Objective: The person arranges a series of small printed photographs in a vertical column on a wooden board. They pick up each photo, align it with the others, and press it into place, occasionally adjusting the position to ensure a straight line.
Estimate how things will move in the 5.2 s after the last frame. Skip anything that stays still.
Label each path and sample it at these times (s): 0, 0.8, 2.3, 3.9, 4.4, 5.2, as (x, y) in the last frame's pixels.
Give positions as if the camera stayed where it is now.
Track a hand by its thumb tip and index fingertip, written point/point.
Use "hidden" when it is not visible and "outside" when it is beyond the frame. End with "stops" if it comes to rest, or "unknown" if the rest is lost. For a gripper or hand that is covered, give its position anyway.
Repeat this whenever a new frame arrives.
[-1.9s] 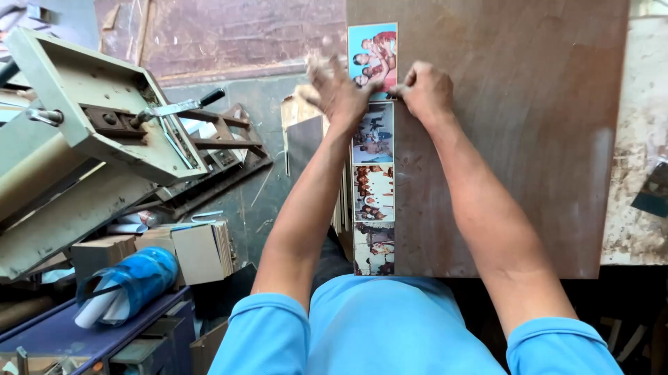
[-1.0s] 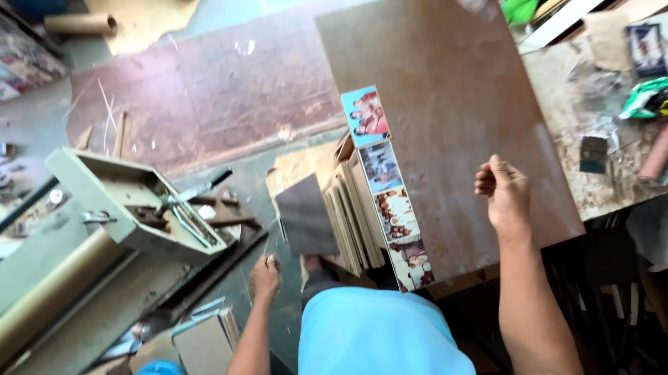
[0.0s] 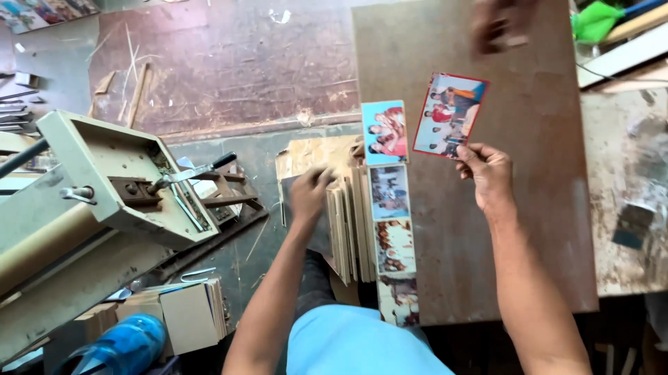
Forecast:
red-bordered family photo: (451, 117) (384, 73) (381, 72) (388, 93) (385, 83) (379, 65)
left hand: (328, 170)/(330, 168) (367, 94)/(362, 97) (366, 95)/(358, 97) (363, 68)/(346, 65) unknown
right hand: (462, 146)/(461, 149) (401, 94)/(405, 96) (400, 97)/(407, 98) (408, 100)/(422, 98) unknown

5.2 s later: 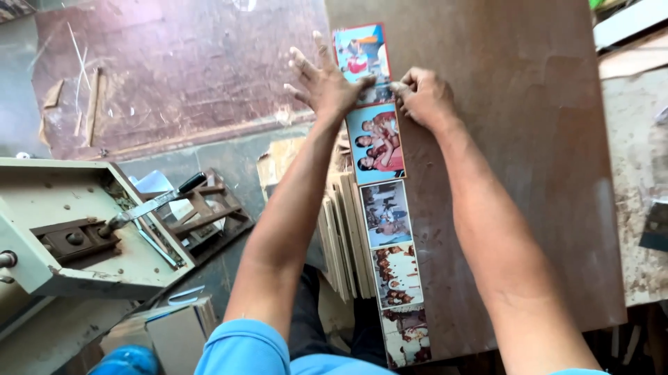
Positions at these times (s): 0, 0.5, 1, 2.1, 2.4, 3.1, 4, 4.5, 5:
photo of woman in yellow and child in green: hidden hidden outside outside (581, 143) (460, 330) (458, 317) (452, 318) (451, 316)
left hand: (372, 70)/(306, 25) (298, 237)/(262, 216) (326, 364)/(327, 354) outside outside (441, 350)/(434, 334) (424, 354)/(428, 337) stops
right hand: (392, 87)/(399, 91) (546, 193)/(529, 205) (511, 335)/(504, 349) (633, 230)/(574, 203) (594, 187)/(574, 182) (484, 356)/(479, 353) (476, 336)/(475, 331) (469, 338)/(470, 335) (467, 336)/(470, 333)

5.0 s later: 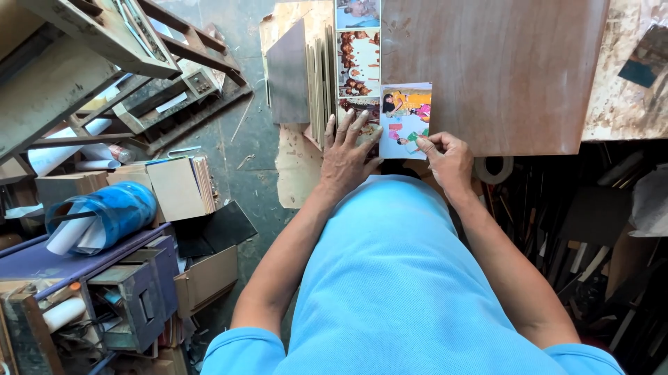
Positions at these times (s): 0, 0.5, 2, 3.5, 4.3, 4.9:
left hand: (380, 162)/(382, 130) (380, 161)/(381, 128) (380, 164)/(382, 130) (381, 94)/(351, 46) (346, 149)/(330, 128) (342, 171)/(336, 157)

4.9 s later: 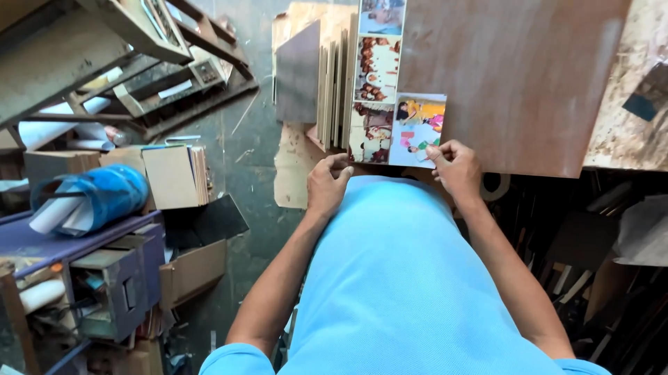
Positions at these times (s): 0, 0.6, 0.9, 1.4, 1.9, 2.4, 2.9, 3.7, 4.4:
photo of woman in yellow and child in green: (417, 130) (471, 127) (472, 133) (480, 140) (489, 136) (503, 130) (515, 110) (498, 142) (489, 163)
left hand: (349, 170)/(344, 155) (367, 170)/(360, 150) (394, 166)/(385, 139) (377, 148)/(375, 124) (377, 77)/(362, 47) (395, 84)/(380, 44) (361, 66)/(352, 25) outside outside
right hand: (429, 149)/(434, 158) (473, 153)/(474, 157) (475, 158)/(475, 163) (480, 164)/(479, 168) (489, 161)/(489, 167) (503, 155)/(502, 159) (517, 133)/(516, 137) (495, 164)/(493, 168) (485, 183)/(480, 189)

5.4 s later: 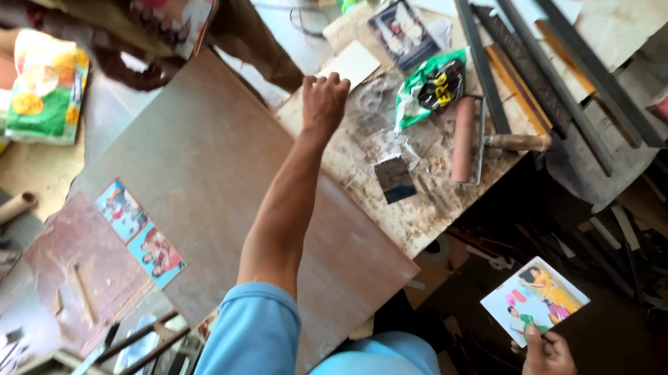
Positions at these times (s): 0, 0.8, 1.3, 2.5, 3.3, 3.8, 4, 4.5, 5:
photo of woman in yellow and child in green: (534, 301) (445, 285) (433, 306) (451, 323) (484, 311) (554, 297) (561, 290) (507, 263) (434, 274)
grey-blue faded photo: (352, 67) hidden hidden hidden hidden (372, 64) stops
photo of group dressed in white: (218, 355) (218, 355) (232, 354) (250, 337) (259, 248) (369, 31) (430, 47) stops
left hand: (338, 87)/(342, 82) (215, 346)/(205, 337) (238, 326)/(227, 314) (234, 305)/(238, 302) (227, 236)/(216, 229) (412, 47)/(414, 48) (407, 98)/(412, 68) (213, 335)/(209, 327) outside
right hand: (530, 326)/(533, 332) (461, 314)/(462, 312) (440, 337)/(446, 336) (455, 354)/(461, 355) (485, 341)/(489, 342) (554, 322)/(554, 325) (559, 316)/(557, 321) (523, 280)/(522, 277) (444, 302)/(448, 300)

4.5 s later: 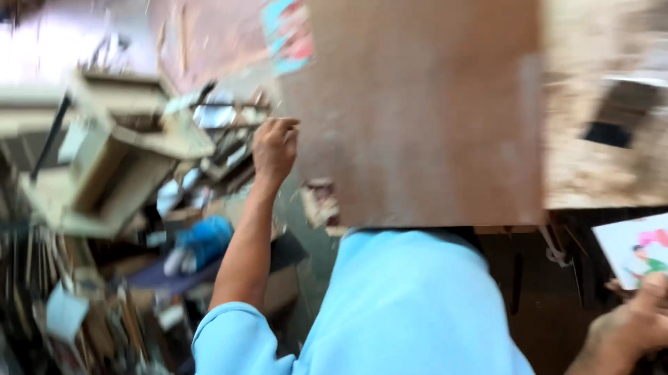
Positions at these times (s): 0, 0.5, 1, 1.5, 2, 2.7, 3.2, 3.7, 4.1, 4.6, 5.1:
photo of woman in yellow and child in green: (642, 248) (559, 209) (526, 234) (528, 228) (546, 227) (564, 238) (630, 230) (632, 272) (584, 243) (391, 262) (326, 218)
dark photo with peeling patches: (322, 203) (318, 206) (323, 202) (323, 203) (323, 201) (316, 205) (400, 31) hidden hidden hidden hidden
left hand: (297, 132)/(297, 122) (310, 198)/(302, 181) (313, 191)/(306, 181) (311, 197)/(304, 181) (308, 186)/(301, 179) (297, 188)/(291, 185) (360, 52)/(352, 40) outside (567, 100)/(617, 71) (306, 242)/(302, 240) (296, 240)/(298, 233)
right hand: (645, 272)/(647, 269) (547, 238)/(549, 239) (523, 260)/(524, 261) (524, 262)/(529, 264) (533, 258)/(537, 264) (545, 262)/(546, 263) (609, 253)/(605, 255) (597, 281)/(590, 283) (557, 267)/(553, 266) (393, 289)/(399, 284) (335, 240)/(341, 236)

